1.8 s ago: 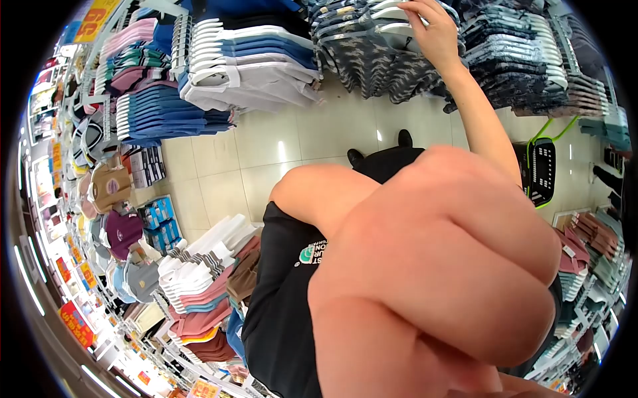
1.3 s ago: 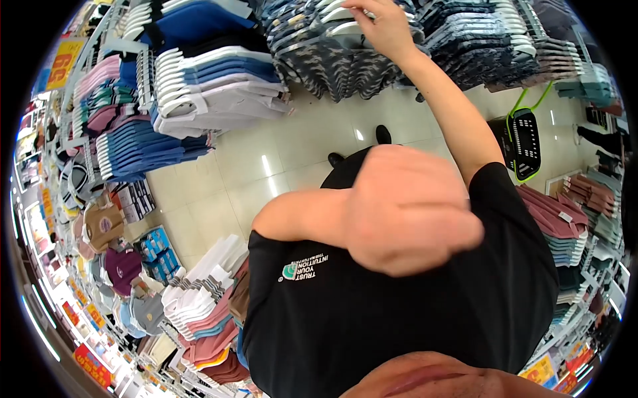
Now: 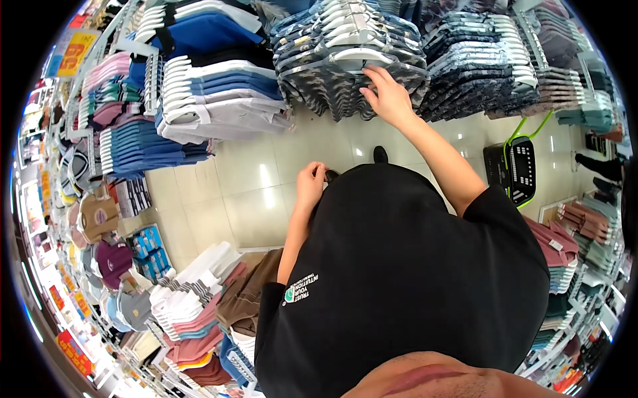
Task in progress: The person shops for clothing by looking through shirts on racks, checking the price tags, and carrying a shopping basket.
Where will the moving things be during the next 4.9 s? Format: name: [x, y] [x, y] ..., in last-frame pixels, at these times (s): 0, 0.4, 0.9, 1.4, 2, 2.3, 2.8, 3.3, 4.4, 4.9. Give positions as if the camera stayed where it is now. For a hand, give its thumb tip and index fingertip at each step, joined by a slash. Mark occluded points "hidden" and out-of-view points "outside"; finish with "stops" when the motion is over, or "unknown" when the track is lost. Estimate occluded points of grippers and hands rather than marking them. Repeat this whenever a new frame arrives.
bunch of black and white clothing tags: hidden hidden [373, 76] [366, 82] [373, 100] [373, 116] [365, 120] [366, 125] [363, 125] [359, 120]
left hand: [323, 166]/[327, 169] [317, 176]/[319, 176] [331, 152]/[334, 152] [368, 95]/[357, 79] [374, 100]/[370, 103] [364, 103]/[366, 109] [347, 111]/[354, 115] [352, 112]/[355, 117] [348, 110]/[354, 117] [338, 110]/[345, 113]
right hand: [365, 90]/[366, 73] [350, 85]/[356, 69] [372, 79]/[372, 73] [380, 70]/[375, 64] [382, 108]/[380, 101] [384, 113]/[380, 109] [388, 112]/[378, 114] [383, 128]/[379, 126] [377, 133]/[375, 125] [379, 122]/[377, 114]

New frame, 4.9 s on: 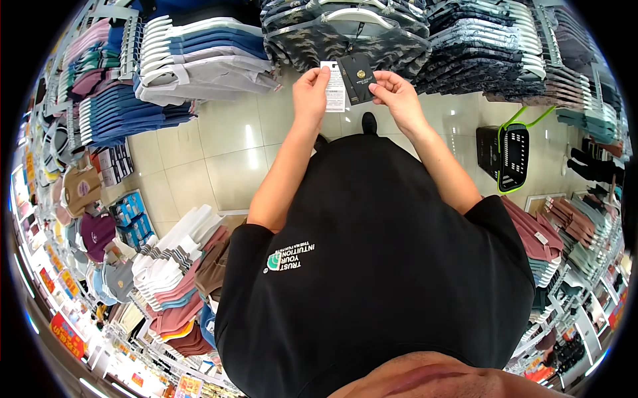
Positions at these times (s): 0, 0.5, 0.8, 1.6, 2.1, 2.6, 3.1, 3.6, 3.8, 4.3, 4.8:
bunch of black and white clothing tags: [349, 82] [347, 83] [346, 84] [348, 87] [346, 86] [348, 85] [367, 59] [366, 42] [363, 35] hidden hidden
gray camouflage T-shirt on a white hanger: [346, 44] [346, 44] [346, 44] [346, 44] [346, 44] [346, 44] [346, 44] [343, 41] [343, 45] [343, 57] [338, 58]
left hand: [326, 69]/[334, 74] [328, 67]/[339, 68] [321, 67]/[337, 67] [348, 75]/[345, 69] [332, 74]/[341, 65] [333, 73]/[341, 64] [338, 60]/[342, 49] [357, 59]/[350, 45] [360, 67]/[356, 60] [368, 83]/[358, 77] [355, 84]/[347, 64]
right hand: [371, 86]/[370, 77] [368, 89]/[364, 79] [368, 89]/[364, 81] [368, 87]/[356, 86] [359, 101]/[353, 92] [357, 106]/[353, 94] [375, 78]/[369, 71] [381, 57]/[373, 57] [380, 41]/[367, 45] [364, 46]/[354, 40] [381, 37]/[382, 26]

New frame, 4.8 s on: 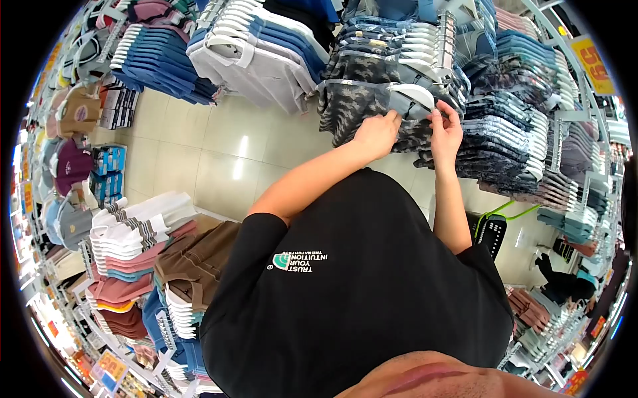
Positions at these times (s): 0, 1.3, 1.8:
left hand: [394, 141]/[395, 121] [261, 181]/[259, 178] [223, 181]/[226, 180]
right hand: [434, 112]/[437, 103] [295, 84]/[294, 78] [240, 51]/[241, 42]

